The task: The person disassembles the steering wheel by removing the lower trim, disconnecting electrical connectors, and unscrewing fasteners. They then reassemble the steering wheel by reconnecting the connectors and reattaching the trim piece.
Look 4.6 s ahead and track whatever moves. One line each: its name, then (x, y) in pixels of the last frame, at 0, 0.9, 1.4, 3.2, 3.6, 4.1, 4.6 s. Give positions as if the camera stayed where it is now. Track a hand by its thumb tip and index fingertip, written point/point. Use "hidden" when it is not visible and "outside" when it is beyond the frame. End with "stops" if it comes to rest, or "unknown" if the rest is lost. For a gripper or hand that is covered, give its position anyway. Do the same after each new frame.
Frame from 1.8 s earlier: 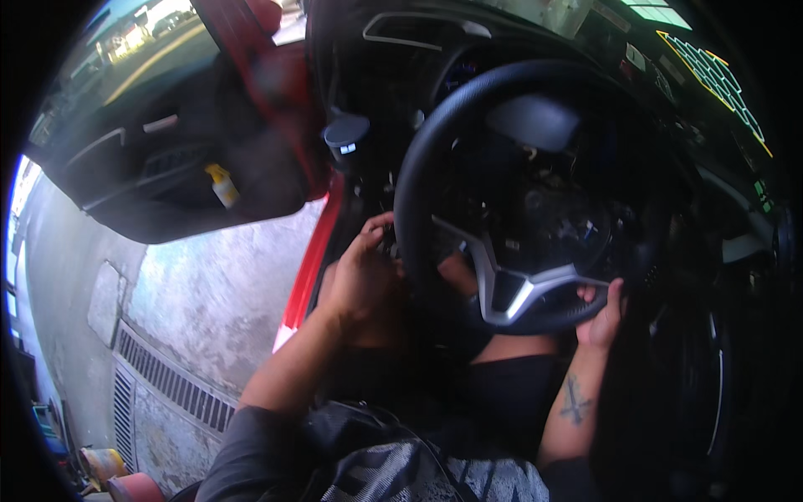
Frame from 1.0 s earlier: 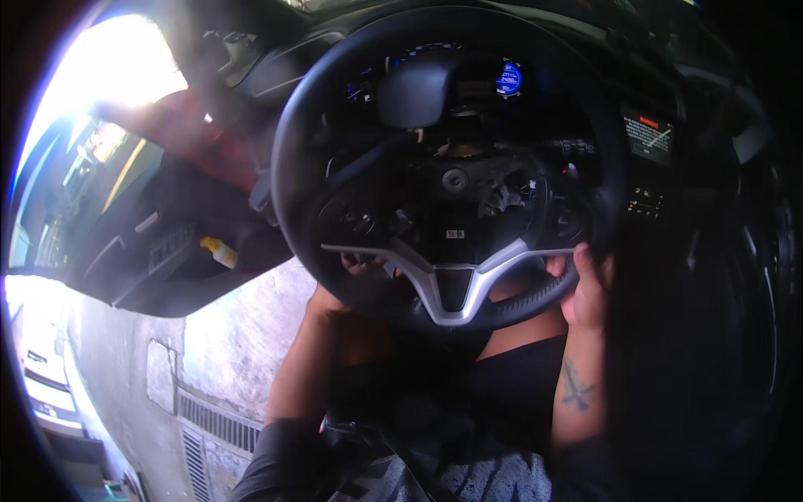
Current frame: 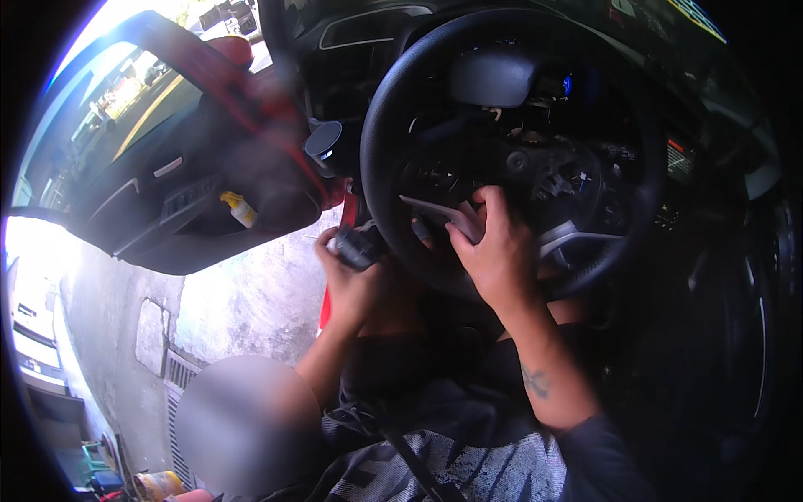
silver V-shaped steering wheel trim: (483, 241) (476, 224) (476, 230) (541, 242) (541, 245) (515, 259) (522, 250)
left hand: (387, 254)/(342, 230) (424, 353)/(438, 315) (411, 352)/(427, 305) (424, 221)/(439, 212) (422, 225)/(439, 211) (476, 262)/(488, 253) (470, 264)/(479, 250)
right hand: (454, 222)/(474, 202) (459, 219)/(479, 212) (455, 225)/(473, 212) (464, 227)/(465, 197) (456, 228)/(471, 209) (528, 315)/(537, 300) (484, 302)/(504, 281)

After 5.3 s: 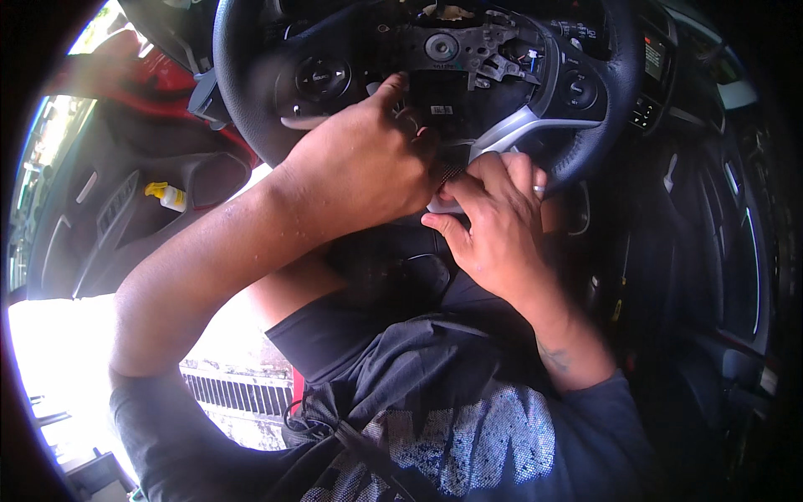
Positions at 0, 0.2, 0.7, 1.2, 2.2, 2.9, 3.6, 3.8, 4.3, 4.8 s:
silver V-shaped steering wheel trim: (469, 153) (466, 153) (465, 158) (468, 163) (457, 183) (463, 199) (538, 315) (533, 307) (514, 317) (512, 313)
left hand: (399, 181)/(414, 162) (403, 178)/(417, 162) (401, 182)/(419, 161) (397, 189)/(413, 171) (388, 204)/(415, 183) (385, 232)/(416, 199) (490, 328)/(513, 305) (479, 318)/(507, 300) (378, 265)/(382, 246) (373, 258)/(375, 242)
right hand: (436, 219)/(451, 196) (431, 220)/(445, 196) (428, 225)/(445, 201) (429, 240)/(445, 209) (561, 132)/(560, 128) (576, 140)/(581, 134) (613, 255)/(608, 251) (602, 260)/(598, 260) (576, 288)/(576, 276) (582, 300)/(584, 273)

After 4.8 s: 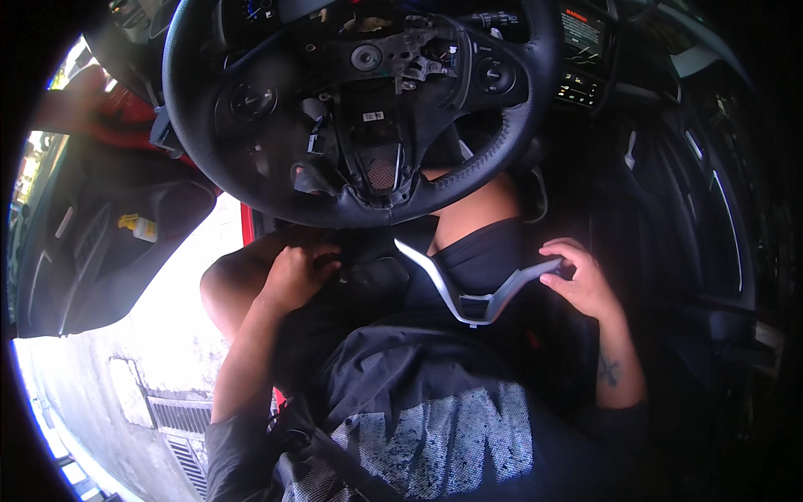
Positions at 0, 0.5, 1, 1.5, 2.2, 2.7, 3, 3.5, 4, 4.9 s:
silver V-shaped steering wheel trim: (474, 302) (499, 299) (615, 262) (610, 293) hidden hidden hidden hidden hidden hidden
small black switch module: hidden hidden hidden (337, 271) (318, 218) (305, 179) (298, 155) (303, 168) (303, 165) (313, 165)
left hand: (334, 264)/(335, 248) (343, 268)/(336, 236) (339, 274)/(327, 240) (328, 271)/(329, 240) (251, 146)/(275, 135) (266, 131)/(289, 121) (257, 140)/(283, 127) (272, 153)/(296, 145) (270, 147)/(313, 133) (290, 146)/(307, 144)
right hand: (546, 282)/(544, 256) (543, 286)/(534, 276) (610, 292)/(617, 277) (635, 245)/(649, 227) (387, 161)/(380, 137) (356, 150)/(346, 132) (338, 135)/(331, 116) (334, 140)/(320, 118) (329, 140)/(324, 125) (331, 146)/(325, 129)

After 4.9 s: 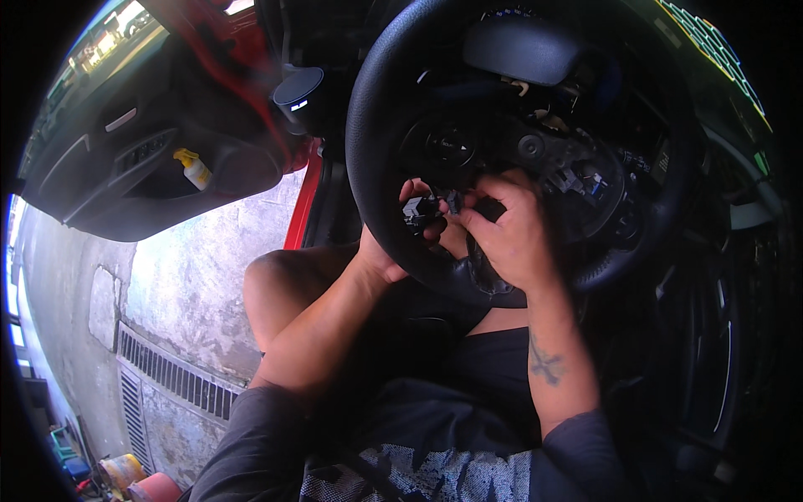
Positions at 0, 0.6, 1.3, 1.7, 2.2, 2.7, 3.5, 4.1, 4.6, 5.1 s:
small black switch module: (420, 212) (408, 203) (423, 206) (427, 207) (430, 207) (424, 196) (421, 206) (425, 207) (431, 207) (426, 200)
left hand: (404, 182)/(423, 190) (425, 220)/(426, 186) (418, 216)/(395, 177) (444, 210)/(432, 164) (460, 209)/(456, 167) (412, 188)/(423, 163) (418, 216)/(423, 177) (432, 219)/(432, 170) (444, 220)/(448, 171) (434, 214)/(439, 171)
right hand: (458, 210)/(459, 191) (453, 210)/(451, 191) (450, 197)/(460, 197) (452, 200)/(465, 192) (461, 202)/(464, 178) (497, 198)/(504, 175) (479, 206)/(486, 178) (485, 202)/(494, 167) (485, 204)/(486, 166) (483, 203)/(484, 168)

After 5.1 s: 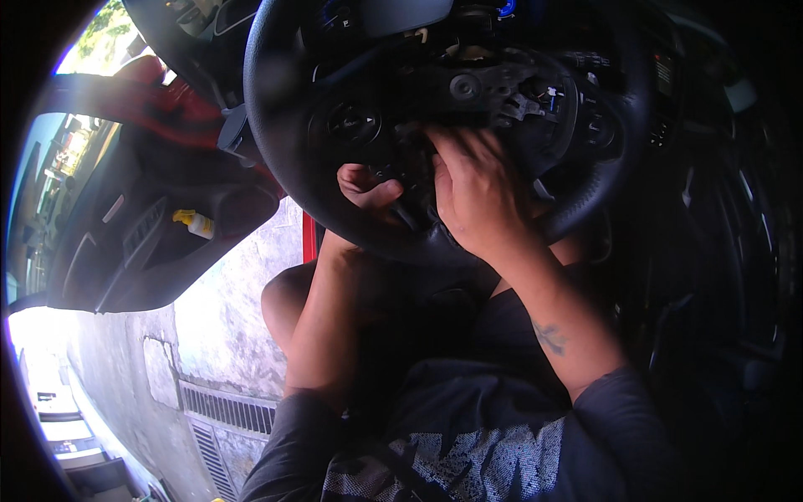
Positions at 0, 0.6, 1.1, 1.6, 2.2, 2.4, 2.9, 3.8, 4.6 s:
left hand: (400, 190)/(391, 147) (399, 186)/(394, 144) (394, 193)/(391, 150) (406, 195)/(397, 142) (403, 195)/(397, 156) (400, 197)/(394, 151) (397, 192)/(395, 147) (394, 202)/(390, 146) (393, 205)/(389, 142)

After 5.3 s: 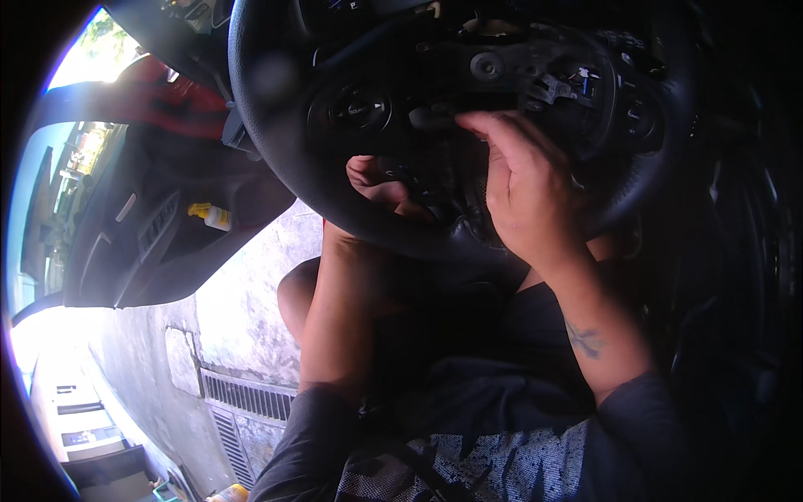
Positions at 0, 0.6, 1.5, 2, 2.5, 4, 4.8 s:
small black switch module: (400, 173) (400, 170) (397, 164) (398, 161) (399, 161) (413, 161) (436, 154)
left hand: (405, 192)/(411, 130) (404, 181)/(401, 128) (409, 173)/(404, 126) (412, 173)/(405, 128) (409, 174)/(403, 123) (417, 176)/(407, 138) (394, 160)/(397, 133)
right hand: (498, 146)/(469, 118) (469, 150)/(447, 120) (482, 139)/(462, 99) (480, 141)/(456, 105) (473, 145)/(452, 109) (479, 139)/(448, 102) (492, 125)/(463, 98)

